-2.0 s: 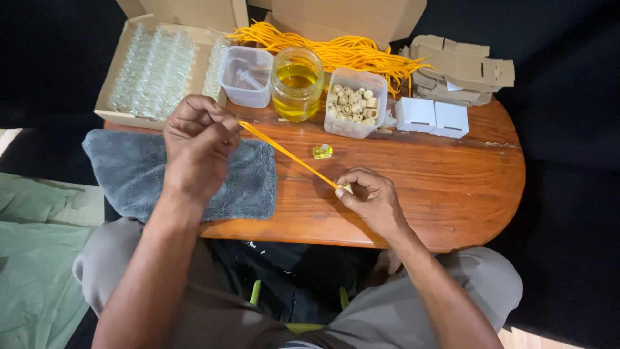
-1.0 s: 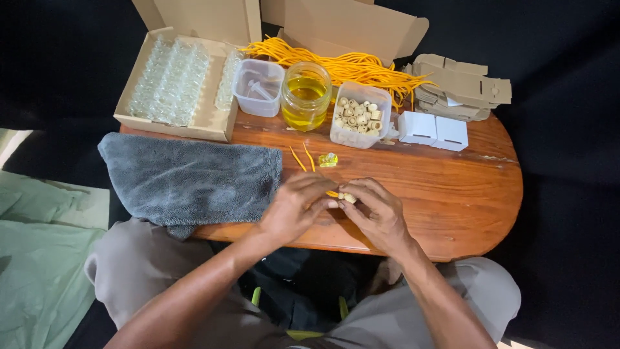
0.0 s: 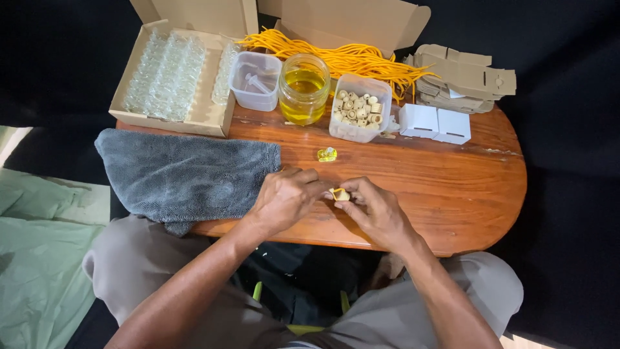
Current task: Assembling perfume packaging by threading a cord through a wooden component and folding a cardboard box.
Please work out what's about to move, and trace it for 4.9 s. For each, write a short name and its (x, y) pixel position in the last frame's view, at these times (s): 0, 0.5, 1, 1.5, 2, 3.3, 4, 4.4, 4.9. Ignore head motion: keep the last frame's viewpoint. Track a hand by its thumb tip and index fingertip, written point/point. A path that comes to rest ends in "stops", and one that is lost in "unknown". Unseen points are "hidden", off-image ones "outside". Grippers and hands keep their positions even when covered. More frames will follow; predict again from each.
orange cord: (335, 192) (336, 197) (337, 199) (337, 191) (346, 180) (353, 168) (353, 165) (364, 161) (358, 161)
wooden bottle cap: (341, 195) (341, 198) (344, 200) (346, 193) (355, 186) (366, 175) (372, 175) (374, 176) (358, 184)
small glass bottle of yellow perfume: (327, 154) (327, 154) (327, 154) (327, 154) (327, 154) (327, 154) (324, 153) (337, 180) (343, 192)
left hand: (327, 191)/(325, 192) (331, 198)/(324, 200) (328, 195)/(322, 199) (324, 192)/(324, 196) (326, 200)/(344, 194) (462, 339)/(490, 345) (328, 162)/(325, 148) (334, 188)/(339, 174) (347, 197)/(350, 187)
right hand: (342, 202)/(344, 185) (336, 203)/(333, 187) (333, 202)/(331, 198) (341, 196)/(337, 190) (347, 191)/(355, 182) (361, 176)/(361, 168) (374, 170)/(366, 167) (370, 179)/(367, 167) (359, 190)/(353, 178)

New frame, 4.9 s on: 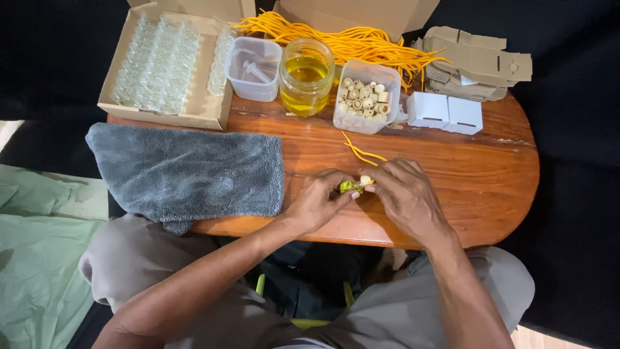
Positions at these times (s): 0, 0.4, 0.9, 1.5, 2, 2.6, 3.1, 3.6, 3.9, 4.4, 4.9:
orange cord: (366, 156) (366, 158) (371, 184) (372, 188) (372, 187) (357, 186) (351, 188) (350, 186) (350, 189) (371, 178) (378, 175)
right hand: (367, 186)/(361, 174) (364, 190)/(361, 182) (362, 190)/(357, 179) (361, 194)/(361, 185) (362, 193)/(364, 184) (360, 192)/(365, 189) (362, 191)/(359, 184) (356, 188)/(360, 175) (360, 193)/(362, 186) (365, 185)/(369, 181) (389, 186)/(391, 186)

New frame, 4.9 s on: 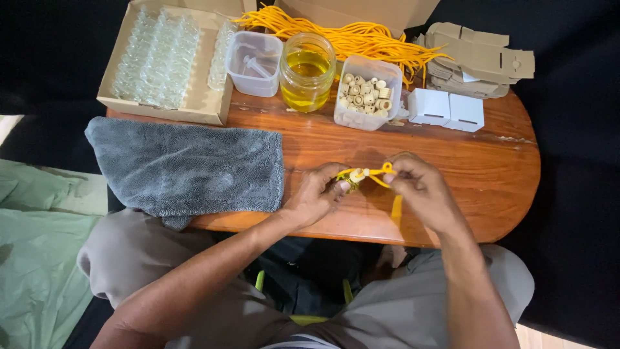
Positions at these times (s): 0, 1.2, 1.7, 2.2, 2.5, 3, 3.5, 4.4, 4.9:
orange cord: (378, 172) (355, 181) (376, 178) (387, 160) (386, 160) (386, 171) (381, 160) (383, 168) (363, 140)
wooden bottle cap: (356, 175) (353, 181) (352, 171) (362, 145) (359, 132) stops
small glass bottle of yellow perfume: (350, 183) (343, 183) (346, 175) (355, 149) (354, 137) stops
foldable cardboard box blank: (483, 55) (483, 55) (483, 55) (483, 55) (483, 55) (483, 55) (469, 51) (487, 54) (521, 36)
left hand: (347, 183)/(353, 177) (347, 186)/(352, 173) (346, 180)/(345, 165) (355, 154)/(357, 139) (348, 143)/(347, 130) (352, 144)/(341, 129) (351, 148)/(340, 132) (351, 146)/(340, 130) (332, 143)/(333, 132)
right hand: (389, 183)/(391, 183) (359, 186)/(366, 189) (362, 180)/(368, 175) (390, 166)/(394, 173) (389, 176)/(394, 185) (507, 101)/(494, 79) (469, 74)/(482, 45) (518, 65)/(519, 72) (562, 59)/(567, 92)

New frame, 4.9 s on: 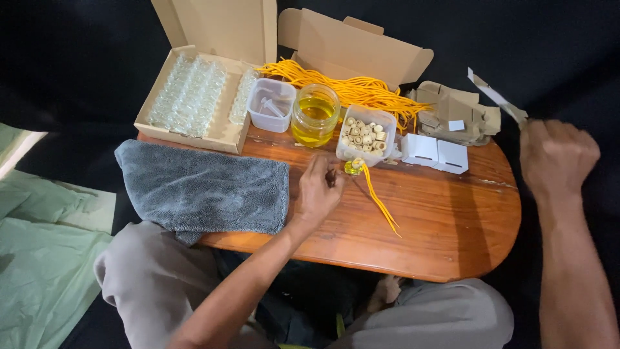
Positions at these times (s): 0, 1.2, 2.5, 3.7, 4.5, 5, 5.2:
foldable cardboard box blank: (496, 97) (344, 220) (346, 224) (342, 232) (341, 231) (339, 233) (332, 239)
left hand: (335, 174)/(336, 165) (304, 179)/(320, 176) (339, 209)/(342, 181) (339, 208)/(340, 185) (330, 205)/(339, 186) (333, 206)/(341, 183) (329, 209)/(333, 197)
right hand: (530, 117)/(536, 144) (384, 203)/(387, 191) (382, 202)/(382, 179) (377, 201)/(374, 173) (371, 201)/(362, 189) (367, 202)/(361, 192) (357, 210)/(353, 199)

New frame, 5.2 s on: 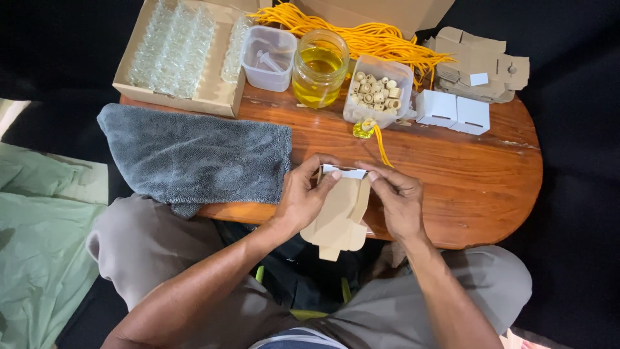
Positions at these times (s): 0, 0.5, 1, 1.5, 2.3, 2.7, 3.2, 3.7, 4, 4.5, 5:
foldable cardboard box blank: (339, 208) (342, 209) (343, 208) (346, 212) (348, 190) (349, 185) (344, 176) (346, 182) stops
left hand: (335, 176)/(338, 163) (336, 168)/(345, 161) (342, 178)/(333, 155) (342, 176)/(348, 155) (334, 171)/(339, 154) (330, 170)/(342, 155) (314, 166)/(320, 154) (326, 181)/(333, 162) (332, 175)/(338, 163) (326, 171)/(334, 156) (318, 164)/(326, 156)
right hand: (365, 176)/(361, 165) (372, 174)/(365, 164) (363, 179)/(356, 168) (353, 182)/(356, 156) (341, 212)/(358, 151) (340, 208)/(350, 159) (337, 196)/(350, 156) (335, 217)/(349, 160) (343, 220)/(351, 164) (350, 204)/(348, 159) (379, 155)/(381, 127)

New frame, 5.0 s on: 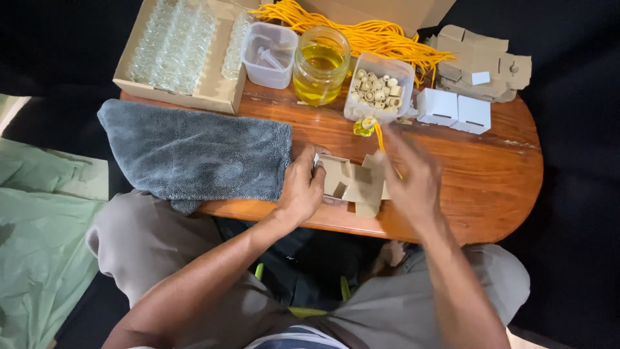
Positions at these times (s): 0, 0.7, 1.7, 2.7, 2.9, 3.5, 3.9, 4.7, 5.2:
orange cord: (381, 141) (373, 130) (362, 168) (352, 168) (350, 161) (333, 178) (342, 182) (331, 172) (333, 169)
wooden bottle cap: (368, 123) (364, 128) (352, 168) (332, 157) (332, 157) (330, 154) (329, 154) hidden hidden
small glass bottle of yellow perfume: (363, 128) (358, 132) (341, 178) (333, 176) (333, 176) (333, 174) (334, 174) (332, 182) (338, 180)
foldable cardboard box blank: (347, 180) (347, 181) (346, 181) (343, 169) (343, 169) (343, 166) (346, 167) (347, 172) (349, 174)
left hand: (318, 162)/(326, 155) (327, 163)/(335, 154) (335, 155)/(343, 151) (340, 160)/(333, 147) (337, 155)/(332, 145) (330, 155)/(333, 146) (326, 154)/(334, 146) (328, 153)/(338, 149) (344, 163)/(337, 150)
right hand: (379, 154)/(382, 125) (367, 132)/(368, 128) (354, 172)/(348, 158) (363, 190)/(361, 168) (366, 175)/(363, 168) (351, 180)/(350, 171) (360, 191)/(360, 177) (336, 174)/(333, 174) (384, 163)/(369, 160)

